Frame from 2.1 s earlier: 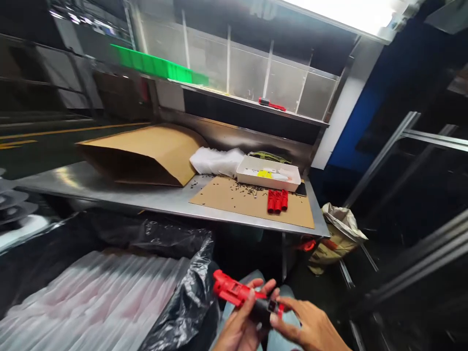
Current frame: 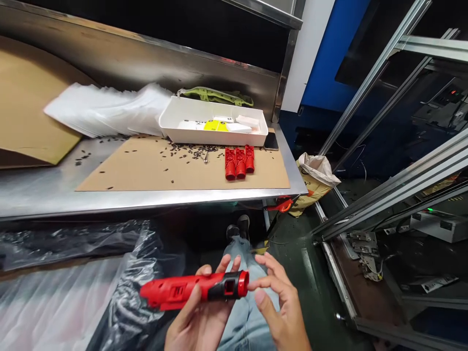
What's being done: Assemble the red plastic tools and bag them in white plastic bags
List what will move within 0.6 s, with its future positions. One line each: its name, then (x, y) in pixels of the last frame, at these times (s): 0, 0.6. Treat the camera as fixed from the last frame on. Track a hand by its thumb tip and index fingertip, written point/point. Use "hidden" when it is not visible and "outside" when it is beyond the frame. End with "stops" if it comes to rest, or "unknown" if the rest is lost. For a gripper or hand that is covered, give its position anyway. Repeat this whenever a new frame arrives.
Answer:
red plastic tool housing with black grip: (195, 290) (218, 279)
left hand: (204, 288)/(203, 273) (219, 278)/(228, 259)
right hand: (254, 291)/(246, 293) (232, 307)/(235, 302)

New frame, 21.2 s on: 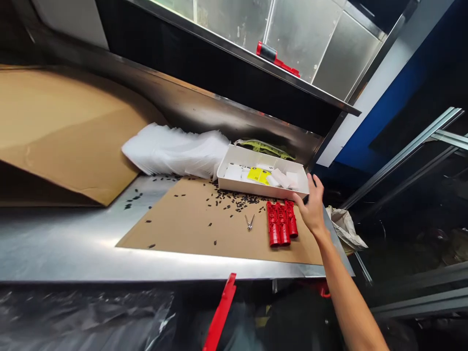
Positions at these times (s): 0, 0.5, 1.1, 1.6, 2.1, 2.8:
red plastic tool housing with black grip: hidden hidden outside (223, 333) (203, 342) (219, 334)
orange-red air blow gun: (325, 291) (323, 285) outside outside (264, 349) (282, 318)
right hand: (298, 195)/(310, 177) (316, 282)/(315, 285) (452, 336)/(430, 303) outside outside (287, 346)/(285, 341)

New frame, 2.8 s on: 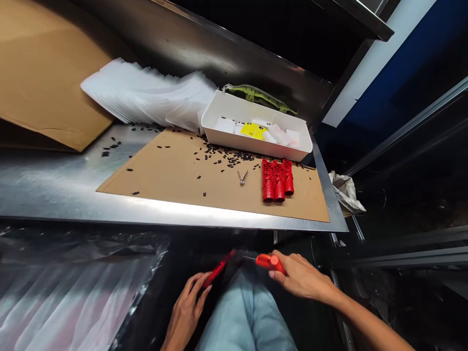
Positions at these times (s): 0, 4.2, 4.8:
red plastic tool housing with black grip: (216, 271) (253, 151) (250, 168)
small white plastic bag: hidden (162, 77) (191, 143)
left hand: (214, 288)/(211, 276) (175, 112)/(176, 104) (199, 143)/(198, 139)
right hand: (272, 283)/(272, 279) (263, 174)/(269, 166) (268, 191)/(273, 183)

